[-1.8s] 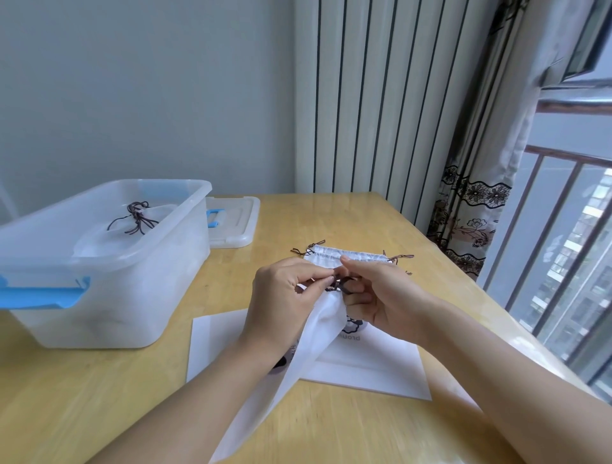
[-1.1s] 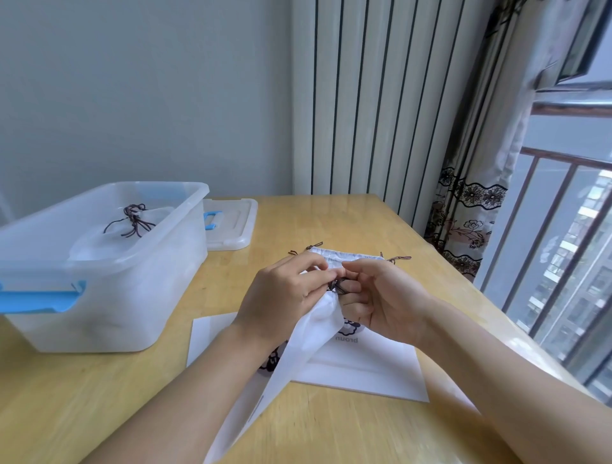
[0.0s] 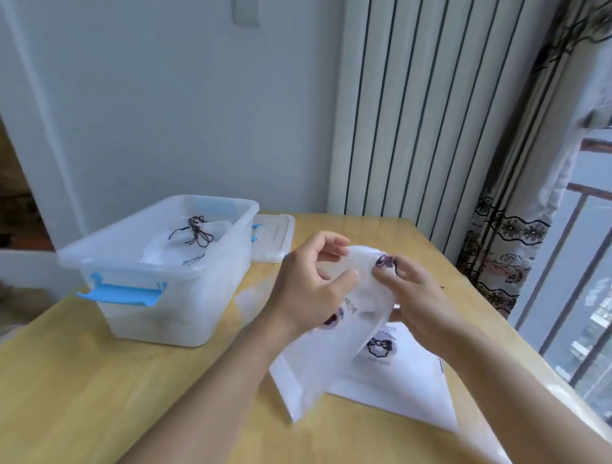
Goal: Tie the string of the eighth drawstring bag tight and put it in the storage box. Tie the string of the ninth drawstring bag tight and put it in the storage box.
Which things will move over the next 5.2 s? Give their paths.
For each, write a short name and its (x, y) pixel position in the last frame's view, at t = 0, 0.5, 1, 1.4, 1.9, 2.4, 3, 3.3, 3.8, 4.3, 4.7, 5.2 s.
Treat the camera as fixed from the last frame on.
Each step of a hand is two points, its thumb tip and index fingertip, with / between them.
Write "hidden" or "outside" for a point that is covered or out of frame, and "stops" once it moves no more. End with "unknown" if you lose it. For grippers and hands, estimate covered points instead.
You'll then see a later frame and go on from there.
white drawstring bag with bow print: (325, 330) (165, 196) (170, 258) (195, 260) (225, 250) (210, 252) stops
white drawstring bag with bow print: (382, 348) (382, 348) (382, 348) (382, 348) (382, 348) (371, 366) (364, 388) (365, 364) (370, 362) (378, 359) (365, 375) (364, 392)
translucent storage box with blue latches: (170, 268) (170, 268) (170, 268) (180, 273) (217, 265) (212, 267) stops
left hand: (354, 270)/(350, 249) (141, 216)/(148, 196) (181, 239)/(166, 264) (180, 266)/(178, 277) (204, 248)/(195, 250) (364, 298)/(343, 246) (295, 277)/(286, 286) (297, 267)/(300, 284) (297, 254)/(301, 272) (302, 249)/(296, 283) (313, 242)/(316, 270) (377, 282)/(380, 274)
right hand: (372, 269)/(367, 273) (220, 168)/(228, 169) (208, 254)/(209, 253) (210, 259)/(220, 256) (321, 223)/(326, 229) (381, 306)/(377, 301) (413, 276)/(443, 299) (435, 279)/(445, 296) (440, 266)/(457, 291) (460, 266)/(475, 290) (373, 325)/(407, 322) (403, 262)/(379, 256)

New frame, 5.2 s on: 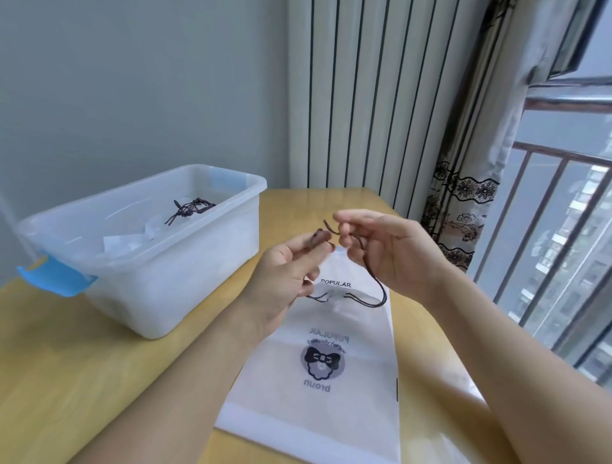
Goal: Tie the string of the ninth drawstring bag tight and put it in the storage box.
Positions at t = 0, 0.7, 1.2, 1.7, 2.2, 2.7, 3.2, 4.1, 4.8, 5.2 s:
white drawstring bag with bow print: (322, 360) (325, 362) (323, 362) (314, 363) (303, 365) (295, 369) (306, 338) (289, 335) (283, 341) (290, 346)
left hand: (332, 249)/(335, 240) (331, 256)/(343, 262) (328, 248)/(345, 259) (305, 239)/(326, 237) (296, 222)/(322, 224) (291, 226)/(302, 243) (302, 260)/(280, 280) (334, 276)/(326, 301) (314, 253)/(326, 269) (328, 261)/(325, 289)
right hand: (357, 226)/(333, 222) (329, 242)/(329, 232) (351, 226)/(366, 247) (324, 270)/(329, 290) (334, 231)/(328, 271) (356, 226)/(352, 234) (335, 266)/(344, 262) (336, 287)/(349, 292) (325, 255)/(341, 271) (328, 261)/(329, 262)

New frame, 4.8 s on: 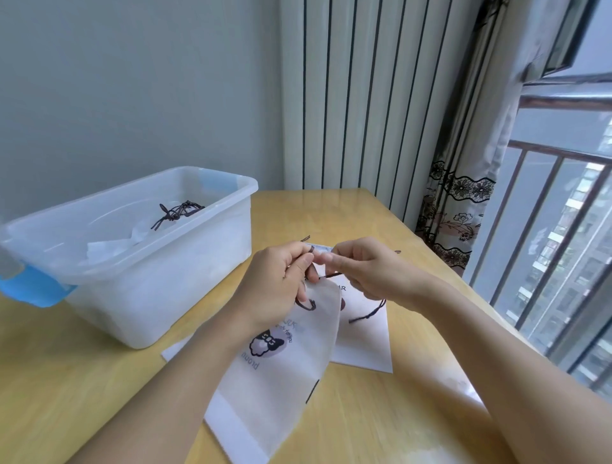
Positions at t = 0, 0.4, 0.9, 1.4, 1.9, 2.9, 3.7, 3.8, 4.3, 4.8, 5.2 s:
white drawstring bag with bow print: (274, 349) (282, 353) (289, 348) (288, 348) (275, 343) (286, 323) (279, 322) (277, 322) (257, 329) (263, 329) (264, 329)
left hand: (307, 256)/(320, 272) (322, 264)/(320, 293) (312, 256)/(323, 254) (336, 284)/(335, 274) (292, 245)/(312, 262) (300, 250)/(314, 251) (304, 247)/(306, 248) (305, 250)/(308, 247) (300, 253)/(306, 250) (310, 255)/(311, 249) (314, 260)/(316, 253)
right hand: (318, 257)/(336, 273) (323, 264)/(323, 265) (332, 240)/(335, 247) (326, 251)/(321, 249) (322, 253)/(323, 265) (323, 267)/(315, 268) (326, 267)/(312, 264) (326, 267)/(312, 262) (309, 271)/(306, 274) (304, 272)/(304, 280) (315, 270)/(312, 280)

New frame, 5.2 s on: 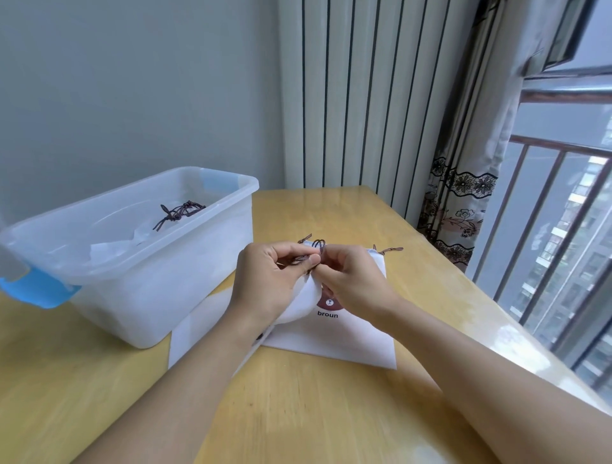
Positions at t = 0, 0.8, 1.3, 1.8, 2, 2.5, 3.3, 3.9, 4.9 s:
white drawstring bag with bow print: (268, 327) (269, 333) (268, 333) (270, 328) (271, 327) (285, 320) (277, 322) (282, 324) (265, 330)
left hand: (316, 258)/(318, 250) (320, 265)/(324, 257) (317, 257)/(319, 255) (308, 255)/(316, 251) (312, 255)/(321, 252) (313, 259)/(321, 253) (310, 251)/(317, 247) (313, 255)/(324, 248) (303, 246)/(310, 242)
right hand: (318, 268)/(314, 278) (337, 269)/(318, 258) (324, 258)/(323, 260) (309, 270)/(318, 271) (311, 269)/(310, 258) (327, 265)/(319, 261) (321, 259)/(321, 262) (315, 260)/(319, 268) (321, 255)/(308, 250)

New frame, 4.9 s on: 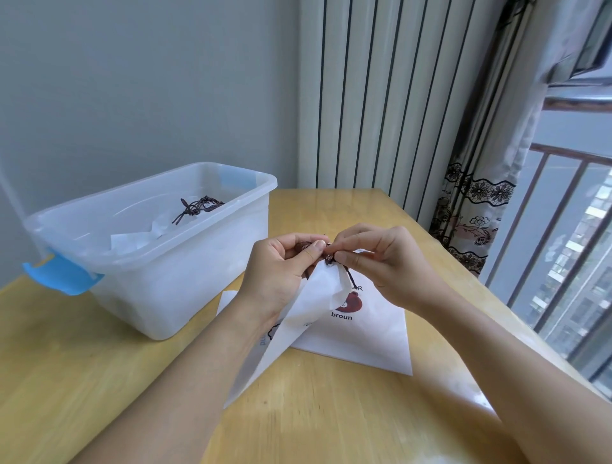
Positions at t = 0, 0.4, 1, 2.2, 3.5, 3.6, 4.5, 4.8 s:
white drawstring bag with bow print: (280, 328) (286, 327) (298, 322) (291, 334) (293, 333) (293, 334) (291, 333) (286, 330)
left hand: (321, 245)/(328, 242) (331, 247)/(336, 244) (333, 254)/(343, 251) (337, 255)/(343, 249) (330, 255)/(342, 250) (331, 255)/(344, 250) (335, 265)/(344, 264) (331, 260)/(326, 245)
right hand: (339, 256)/(327, 250) (333, 259)/(338, 242) (345, 261)/(350, 259) (350, 246)/(348, 246) (346, 245)/(338, 241) (345, 252)/(339, 241) (341, 273)/(341, 268) (338, 264)/(345, 271)

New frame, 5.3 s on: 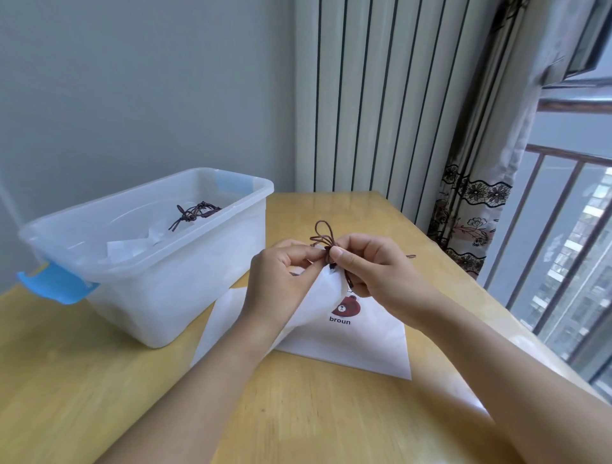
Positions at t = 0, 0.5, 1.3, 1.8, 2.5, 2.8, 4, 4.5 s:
white drawstring bag with bow print: (292, 320) (298, 321) (295, 326) (309, 313) (309, 327) (308, 319) (294, 326) (293, 325)
left hand: (328, 259)/(329, 255) (336, 271)/(340, 270) (342, 270)/(338, 275) (318, 253)/(323, 271) (333, 260)/(311, 246) (334, 264)/(337, 247) (328, 258)/(347, 265) (326, 259)/(336, 268)
right hand: (335, 251)/(334, 266) (336, 251)/(343, 271) (337, 249)/(343, 268) (342, 250)/(346, 266) (334, 250)/(339, 275) (336, 247)/(338, 270) (337, 263)/(336, 249) (340, 261)/(335, 246)

